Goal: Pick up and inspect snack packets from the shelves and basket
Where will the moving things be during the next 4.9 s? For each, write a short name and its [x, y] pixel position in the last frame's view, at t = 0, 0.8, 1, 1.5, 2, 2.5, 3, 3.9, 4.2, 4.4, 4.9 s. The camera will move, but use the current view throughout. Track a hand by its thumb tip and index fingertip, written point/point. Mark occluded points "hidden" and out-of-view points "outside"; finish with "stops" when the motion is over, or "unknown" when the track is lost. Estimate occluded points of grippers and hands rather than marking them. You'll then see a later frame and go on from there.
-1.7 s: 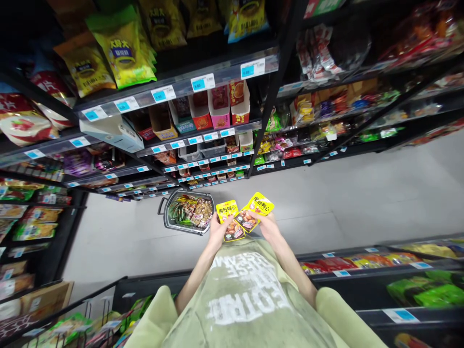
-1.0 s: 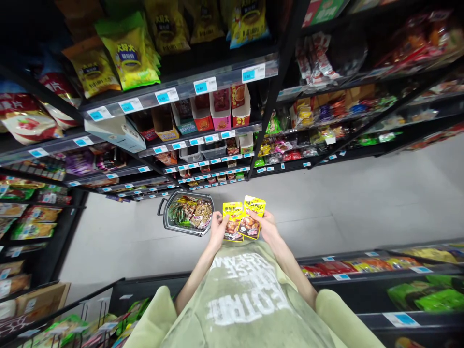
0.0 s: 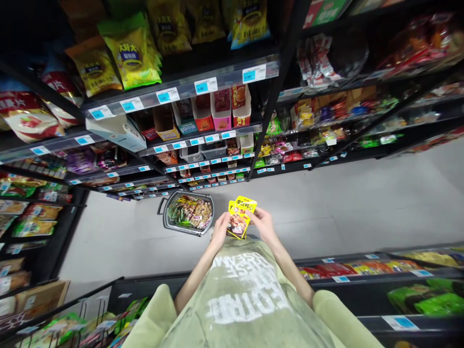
yellow snack packet: [236, 222] [232, 214] [224, 212] [226, 212] [228, 214] [228, 215] [227, 214] [226, 213] [224, 214] stops
yellow snack packet: [246, 207] [245, 225] [245, 211] [249, 212] [253, 212] [252, 212] [251, 211] [250, 213] stops
left hand: [230, 214]/[234, 215] [230, 217]/[227, 213] [224, 215]/[221, 211] [227, 214]/[226, 211] [229, 216]/[228, 212] [228, 216]/[228, 213] [227, 215]/[227, 213] [227, 215]/[225, 211] [225, 215]/[224, 212] stops
right hand: [248, 212]/[246, 208] [243, 215]/[242, 214] [251, 210]/[250, 210] [249, 213]/[253, 206] [252, 213]/[257, 208] [255, 210]/[255, 208] [254, 210]/[255, 208] [250, 213]/[253, 208] [250, 213]/[252, 209] stops

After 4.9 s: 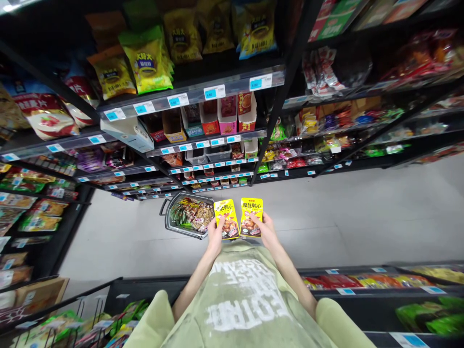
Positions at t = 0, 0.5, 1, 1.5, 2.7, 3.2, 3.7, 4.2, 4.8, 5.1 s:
yellow snack packet: [226, 218] [226, 219] [227, 219] [208, 219] [237, 218] [245, 223] [238, 218] [235, 219] [204, 216] [190, 218]
yellow snack packet: [252, 217] [251, 216] [275, 220] [276, 221] [246, 226] [250, 215] [253, 213] [233, 204] hidden hidden
left hand: [224, 217]/[225, 216] [224, 217]/[225, 217] [225, 216]/[225, 217] [212, 216]/[215, 222] [237, 220]/[242, 219] [246, 225]/[244, 217] [241, 220]/[239, 213] [235, 221]/[235, 217] [206, 221]/[207, 218] [192, 224]/[193, 221]
right hand: [252, 215]/[252, 211] [256, 212]/[254, 212] [266, 216]/[266, 211] [265, 216]/[264, 211] [251, 220]/[251, 218] [249, 222]/[252, 221] [252, 217]/[253, 213] [242, 218]/[243, 218] [206, 219]/[213, 206] [189, 220]/[193, 215]

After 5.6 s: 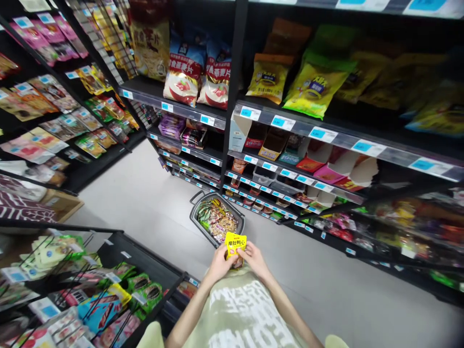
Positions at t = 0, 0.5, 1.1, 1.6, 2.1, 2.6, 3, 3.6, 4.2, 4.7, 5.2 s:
yellow snack packet: [235, 247] [222, 243] [236, 227] [247, 219] [260, 217] [262, 210] [263, 210] [240, 209] [236, 202] [239, 202] [242, 206]
gray shopping basket: [217, 218] [217, 218] [217, 218] [217, 218] [217, 218] [217, 218] [217, 218] [200, 201] stops
left hand: [237, 254]/[238, 247] [225, 250]/[225, 243] [239, 233]/[239, 227] [249, 222]/[245, 216] [261, 218]/[247, 209] [262, 216]/[245, 204] [237, 226]/[232, 221] [216, 219]/[213, 212] [215, 215]/[214, 209] [215, 215]/[215, 210] [232, 207]/[234, 204]
right hand: [238, 249]/[238, 245] [225, 245]/[225, 240] [238, 233]/[239, 226] [251, 215]/[250, 215] [266, 216]/[263, 215] [263, 208]/[256, 210] [260, 209]/[258, 208] [237, 207]/[238, 208] [236, 203]/[236, 201] [240, 205]/[241, 201] [243, 209]/[244, 204]

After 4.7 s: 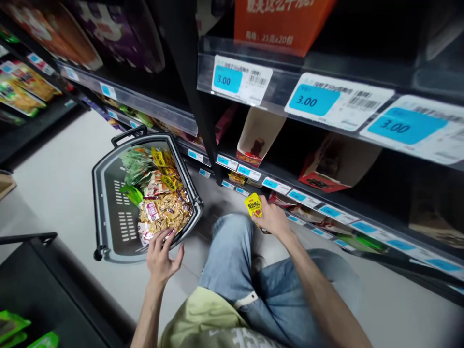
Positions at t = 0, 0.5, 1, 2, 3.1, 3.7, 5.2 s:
yellow snack packet: [254, 206] [261, 219] [259, 229] [260, 231] [254, 231] [242, 226] [239, 178]
left hand: [180, 243]/[177, 230] [233, 217]/[239, 209] [237, 190]/[240, 180] [239, 188]/[241, 176] [241, 193]/[242, 186] [246, 240]/[238, 221] [235, 176]/[234, 170]
right hand: [255, 214]/[259, 202] [264, 227]/[266, 212] [264, 236]/[262, 223] [265, 238]/[260, 225] [259, 235]/[255, 223] [246, 225]/[245, 220] [264, 235]/[259, 229]

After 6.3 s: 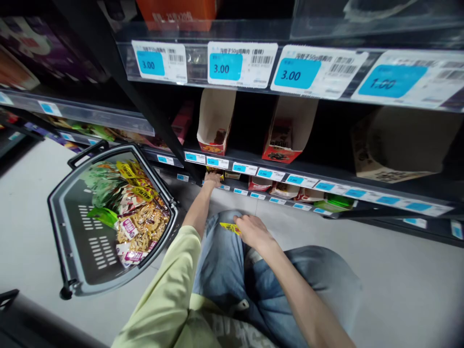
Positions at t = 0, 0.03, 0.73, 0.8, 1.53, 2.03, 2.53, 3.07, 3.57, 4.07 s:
yellow snack packet: [231, 228] [231, 228] [231, 203] [228, 203] [223, 215] [210, 183] [213, 174] [214, 174] [211, 175] [211, 175]
left hand: [220, 185]/[220, 179] [220, 185]/[220, 179] [217, 212]/[221, 208] [217, 218]/[219, 212] [225, 219]/[214, 208] [207, 183]/[208, 183] [209, 171]/[209, 166] [209, 172]/[206, 166] [223, 202]/[224, 191] [216, 265]/[223, 256]
right hand: [241, 230]/[236, 224] [241, 230]/[236, 224] [244, 210]/[236, 206] [242, 212]/[232, 207] [239, 221]/[229, 204] [235, 227]/[229, 218] [236, 229]/[231, 221] [232, 232]/[230, 222] stops

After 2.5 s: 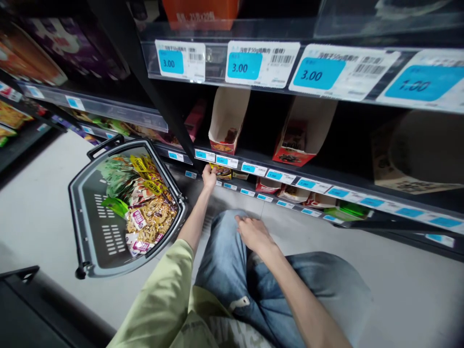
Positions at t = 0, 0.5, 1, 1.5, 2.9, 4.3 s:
yellow snack packet: hidden hidden hidden hidden [148, 187] [226, 206]
left hand: [218, 169]/[217, 164] [218, 170]/[215, 164] [230, 201]/[231, 190] [220, 262]/[227, 254] [145, 188]/[135, 190] [222, 211]/[223, 197]
right hand: [241, 228]/[237, 220] [237, 230]/[235, 221] [236, 232]/[235, 224] [238, 230]/[236, 225] [235, 249]/[234, 236] [229, 198]/[229, 190]

